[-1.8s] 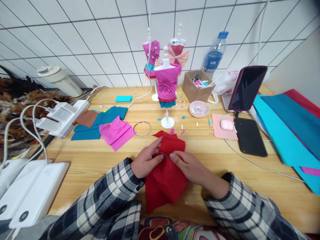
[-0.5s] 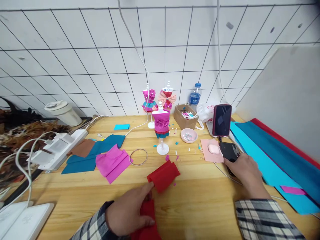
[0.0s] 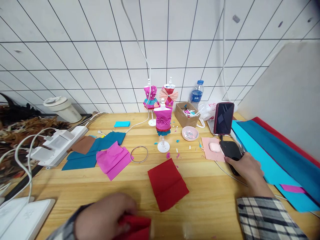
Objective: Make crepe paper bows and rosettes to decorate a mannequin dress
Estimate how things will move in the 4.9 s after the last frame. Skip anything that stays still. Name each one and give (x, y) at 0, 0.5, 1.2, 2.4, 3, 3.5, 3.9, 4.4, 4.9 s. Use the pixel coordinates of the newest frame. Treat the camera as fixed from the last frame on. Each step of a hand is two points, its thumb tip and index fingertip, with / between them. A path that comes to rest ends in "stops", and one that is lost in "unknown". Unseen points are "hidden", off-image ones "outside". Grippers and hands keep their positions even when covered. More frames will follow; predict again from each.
red crepe paper square: (167, 185) (167, 185) (171, 185) (165, 183) (161, 179) (134, 151) (146, 158) (150, 162) (152, 162)
red crepe paper piece: (135, 227) (107, 150) (106, 154) stops
black thread snips: hidden hidden hidden (186, 169) (184, 169) (193, 156) (190, 157) (169, 181) (170, 182)
black smartphone: (231, 153) (231, 154) (230, 152) (238, 159) stops
left hand: (122, 223)/(131, 219) (124, 161)/(120, 152) (162, 202)/(168, 185) (160, 176)/(159, 186) (160, 183)/(166, 174) (137, 158)/(134, 148) (145, 163)/(145, 154) (154, 171)/(153, 156) (157, 174)/(154, 157)
right hand: (225, 154)/(241, 156) (228, 150)/(241, 151) (225, 154)/(237, 153) (174, 178)/(183, 175) (171, 177)/(181, 174) (186, 151)/(180, 153) (184, 149)/(179, 151) (168, 174)/(167, 186) (170, 174)/(168, 186)

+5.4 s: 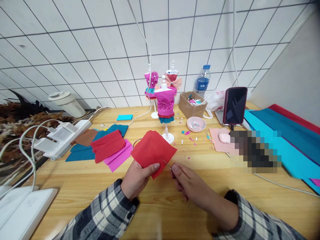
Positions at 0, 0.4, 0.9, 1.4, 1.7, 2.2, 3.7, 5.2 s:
left hand: (160, 163)/(157, 146) (160, 163)/(157, 146) (160, 164)/(157, 148) (163, 169)/(164, 159) (163, 169)/(164, 159) (159, 164)/(160, 157) (158, 162)/(158, 155) unknown

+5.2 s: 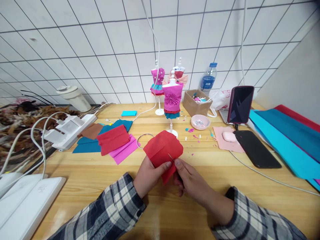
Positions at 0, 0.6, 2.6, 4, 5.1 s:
red crepe paper square: hidden (163, 152) (157, 145) (159, 146) (164, 158)
black thread snips: (175, 163) (173, 164) (183, 157) (183, 157) (187, 145)

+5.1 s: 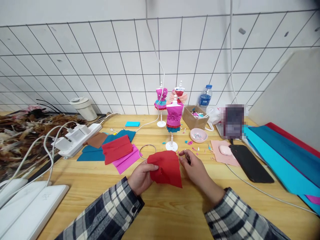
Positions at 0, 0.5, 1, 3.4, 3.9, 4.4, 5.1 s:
red crepe paper square: (166, 168) (167, 171) (167, 171) (156, 171) (156, 171) (156, 171) (155, 168)
left hand: (159, 168)/(164, 157) (168, 174)/(171, 170) (168, 170)/(171, 171) (157, 167)/(158, 169) (156, 168)/(158, 169) (157, 168)/(158, 168) (154, 161)/(156, 162)

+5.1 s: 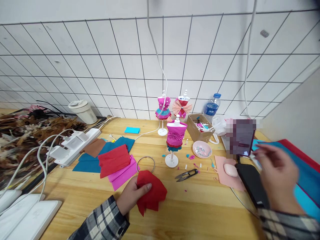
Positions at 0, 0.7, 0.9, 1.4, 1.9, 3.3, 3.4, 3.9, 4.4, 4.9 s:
red crepe paper square: (152, 191) (154, 179) (155, 179) (154, 179) (155, 182) (155, 184) (155, 185) (156, 184) (158, 184) (159, 184)
black thread snips: (186, 175) (183, 173) (185, 175) (175, 194) (170, 208) (171, 201) (169, 203) (169, 204) (168, 199) (168, 198)
left hand: (152, 183)/(154, 182) (152, 177)/(154, 163) (154, 177)/(156, 163) (155, 177)/(156, 164) (158, 180)/(159, 170) (157, 185)/(155, 163) (157, 186)/(156, 164) (159, 188)/(155, 162) (159, 189)/(153, 160) (160, 188)/(152, 161)
right hand: (250, 155)/(248, 147) (183, 176)/(180, 174) (181, 175)/(180, 173) (176, 184)/(169, 192) (169, 191)/(163, 201) (169, 191)/(166, 204) (167, 193)/(166, 207) stops

